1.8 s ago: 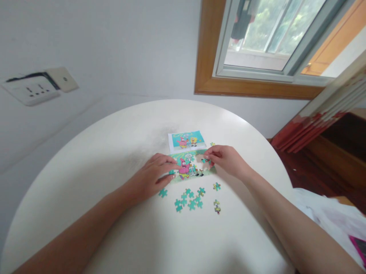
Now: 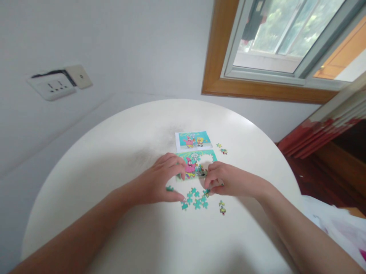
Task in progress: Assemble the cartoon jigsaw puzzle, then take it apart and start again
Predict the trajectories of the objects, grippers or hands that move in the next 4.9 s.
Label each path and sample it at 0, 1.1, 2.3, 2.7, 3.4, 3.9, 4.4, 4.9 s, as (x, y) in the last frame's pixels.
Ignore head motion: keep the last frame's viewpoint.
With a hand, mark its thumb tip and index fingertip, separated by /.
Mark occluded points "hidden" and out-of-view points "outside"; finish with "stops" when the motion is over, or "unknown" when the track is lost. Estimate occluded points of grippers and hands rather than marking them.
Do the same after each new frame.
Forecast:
teal patterned puzzle piece: hidden hidden (222, 188) (215, 189) (209, 159) (211, 158) (210, 157) (210, 152)
plain teal puzzle piece: (185, 205) (186, 191) stops
left hand: (184, 200)/(183, 181) (183, 194)/(186, 187) (183, 184)/(187, 184) (182, 174)/(189, 174) (173, 165)/(183, 166) (177, 172)/(188, 167) stops
right hand: (212, 193)/(208, 194) (212, 186)/(206, 189) (230, 189)/(225, 191) (222, 190)/(218, 192) (210, 159)/(207, 159) (213, 156)/(207, 157) (213, 156)/(206, 157) (212, 150)/(212, 151)

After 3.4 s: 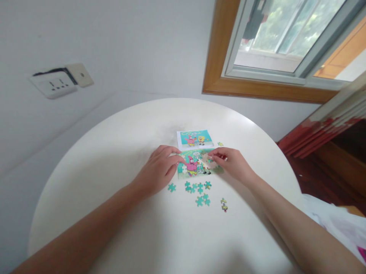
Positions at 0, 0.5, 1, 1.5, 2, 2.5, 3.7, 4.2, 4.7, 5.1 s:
teal patterned puzzle piece: (210, 158) (212, 157) (211, 155) (211, 150) (214, 146) (214, 148) (199, 156) (200, 159) (200, 158) (202, 157)
left hand: (175, 163)/(185, 164) (179, 169)/(190, 165) stops
right hand: (211, 157)/(208, 158) (214, 154)/(209, 155) (214, 154)/(208, 156) (214, 148)/(213, 149) (218, 143)/(219, 147) (216, 146)/(214, 144) (202, 155)/(204, 159) (204, 158)/(205, 162) stops

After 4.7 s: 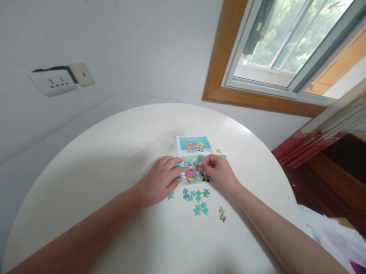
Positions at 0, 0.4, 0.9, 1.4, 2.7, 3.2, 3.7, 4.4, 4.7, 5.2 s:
joined pair of yellow puzzle pieces: (222, 215) (222, 215) (222, 215) (222, 215) (223, 215) (212, 202) (209, 164) (204, 166) stops
right hand: (203, 165)/(203, 169) (204, 166)/(204, 169) (204, 159)/(206, 168) (203, 165)/(204, 174) (229, 223)/(225, 212) (219, 205)/(214, 206) (213, 163)/(209, 162) (205, 162)/(206, 166) (204, 161)/(206, 166) (208, 165)/(206, 169)

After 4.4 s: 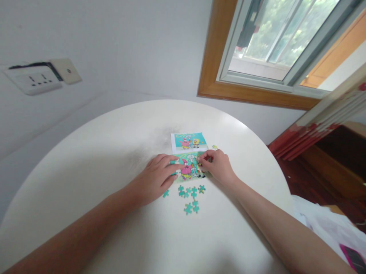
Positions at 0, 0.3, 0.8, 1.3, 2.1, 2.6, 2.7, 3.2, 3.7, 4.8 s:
yellow puzzle piece: (214, 147) (214, 147) (214, 147) (214, 147) (214, 147) (215, 146) (215, 146) (216, 147) (211, 152) (203, 161)
left hand: (173, 174)/(185, 169) (173, 174)/(185, 168) (174, 174)/(185, 169) (174, 175)/(185, 169) (167, 157)/(171, 157) (169, 159)/(173, 159) (169, 159)/(173, 159) (171, 161)/(175, 159) (172, 164)/(177, 161) (173, 165)/(178, 162)
right hand: (200, 159)/(201, 163) (200, 158)/(202, 163) (203, 162)/(201, 165) (203, 161)/(203, 165) (228, 152)/(222, 149) (215, 148)/(216, 145) (215, 147)/(216, 147) (215, 147)/(216, 145) (210, 150)/(211, 152) (204, 155)/(209, 159)

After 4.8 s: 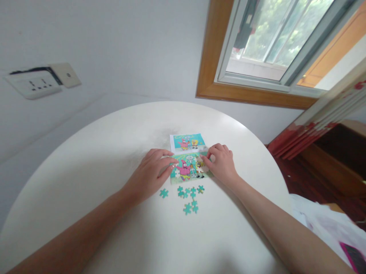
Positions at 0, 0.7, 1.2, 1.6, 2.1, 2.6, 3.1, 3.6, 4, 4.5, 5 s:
teal and yellow puzzle piece: (219, 153) (219, 153) (219, 153) (219, 153) (219, 153) (218, 153) (219, 154) (218, 153) (213, 154) (210, 156) (209, 158)
left hand: (172, 166)/(177, 163) (172, 167)/(178, 164) (173, 169)/(177, 163) (176, 181)/(179, 162) stops
right hand: (203, 156)/(208, 160) (205, 160)/(204, 165) (211, 152)/(208, 156) (228, 147)/(222, 145) (224, 155)/(220, 153) (224, 154)/(219, 153) (224, 154)/(221, 154) (222, 154)/(217, 153) (214, 152)/(214, 154) (208, 157)/(205, 155) (209, 158)/(206, 158)

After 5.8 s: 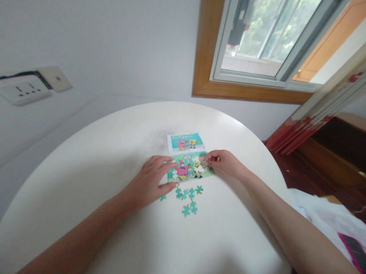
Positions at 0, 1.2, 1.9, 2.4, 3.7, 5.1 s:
right hand: (206, 163)/(204, 164) (209, 162)/(204, 155) (208, 157)/(204, 155) (206, 164)/(208, 165) (202, 161)/(202, 161) (209, 171)/(203, 174)

